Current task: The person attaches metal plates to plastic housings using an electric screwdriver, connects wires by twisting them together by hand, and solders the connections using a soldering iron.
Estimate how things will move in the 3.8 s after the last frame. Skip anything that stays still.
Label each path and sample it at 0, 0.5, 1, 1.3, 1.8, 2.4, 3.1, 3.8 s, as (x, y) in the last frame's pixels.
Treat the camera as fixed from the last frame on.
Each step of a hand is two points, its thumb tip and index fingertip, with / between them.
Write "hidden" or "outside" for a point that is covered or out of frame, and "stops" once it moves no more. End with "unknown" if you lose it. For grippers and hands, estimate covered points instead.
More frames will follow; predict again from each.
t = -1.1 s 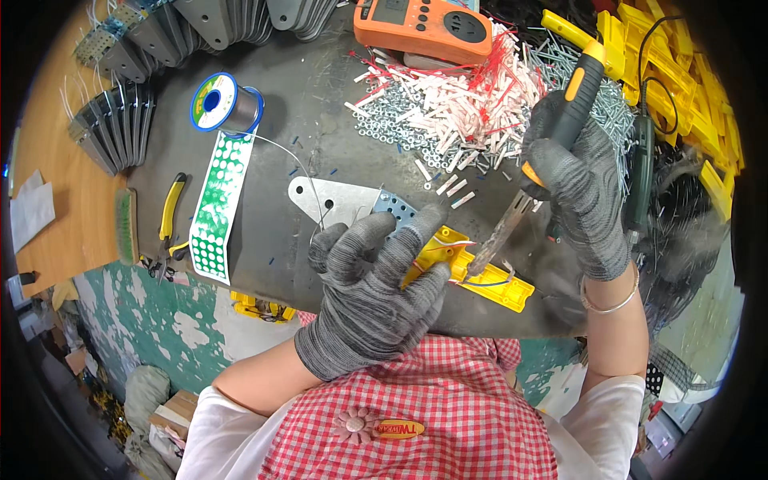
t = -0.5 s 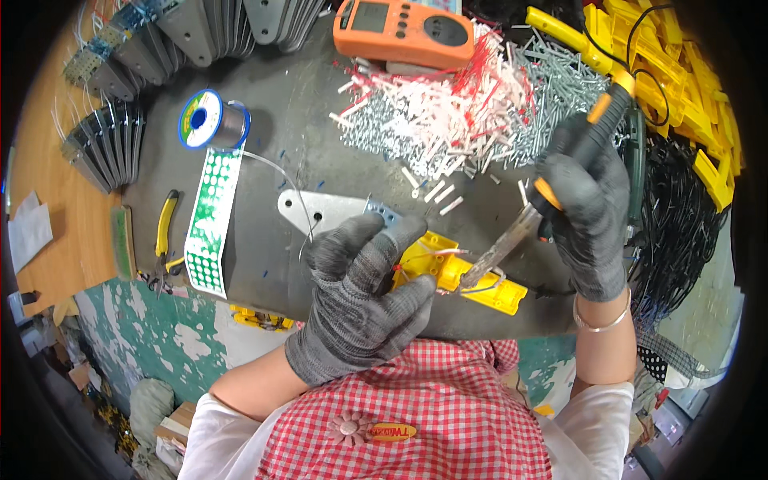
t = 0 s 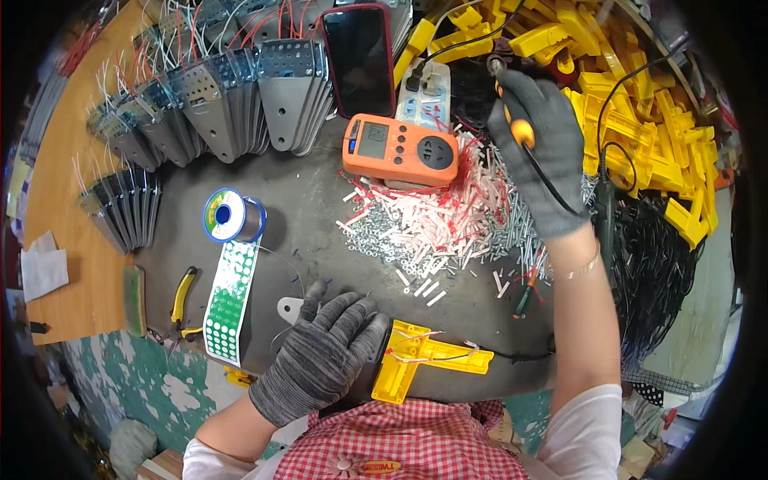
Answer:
yellow plastic housing with metal plate and wires: (406, 354) (424, 351) (426, 356) (423, 353) (415, 343) (418, 348) (418, 341) (415, 329)
left hand: (366, 353)/(379, 322) (410, 347)/(417, 323) (411, 351)/(416, 332) (409, 348)/(409, 329) (408, 372)/(407, 352) (403, 359)/(407, 351) (406, 375)/(421, 364) (405, 385)/(424, 373)
right hand: (508, 109)/(507, 81) (480, 317)/(487, 299) (439, 352)/(443, 333) (474, 370)/(467, 348) (454, 371)/(449, 354) (451, 371)/(450, 354) (438, 339)/(426, 300) (438, 347)/(435, 330)

